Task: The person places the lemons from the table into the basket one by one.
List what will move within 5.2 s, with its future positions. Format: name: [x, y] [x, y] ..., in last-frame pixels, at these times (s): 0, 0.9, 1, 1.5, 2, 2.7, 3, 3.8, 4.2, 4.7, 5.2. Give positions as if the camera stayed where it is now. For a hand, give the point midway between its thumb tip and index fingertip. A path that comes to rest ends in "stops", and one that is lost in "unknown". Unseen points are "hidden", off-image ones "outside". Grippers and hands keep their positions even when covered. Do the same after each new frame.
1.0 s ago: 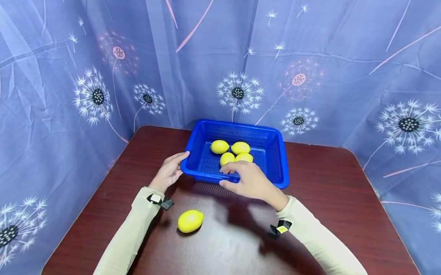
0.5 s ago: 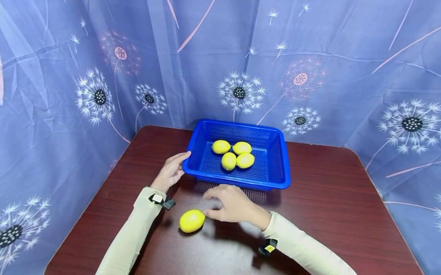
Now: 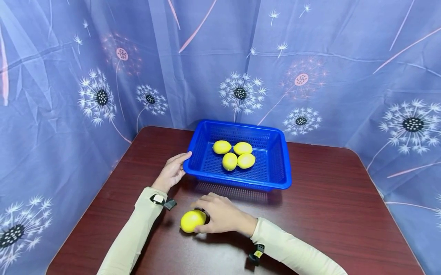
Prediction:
yellow lemon: [192, 222] [193, 222] [194, 221] [200, 220] [206, 216] [215, 189] [217, 179] [219, 156] [220, 148] [216, 148] [214, 151]
right hand: [195, 219] [192, 224] [193, 224] [198, 222] [204, 218] [214, 191] [216, 180] [219, 157] [219, 149] [216, 148] [213, 151]

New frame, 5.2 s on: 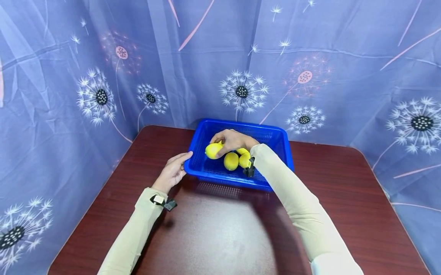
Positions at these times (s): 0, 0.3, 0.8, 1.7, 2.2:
yellow lemon: [215, 150] [213, 153] [210, 158] stops
right hand: [214, 151] [213, 154] [213, 146] [247, 146] [280, 145]

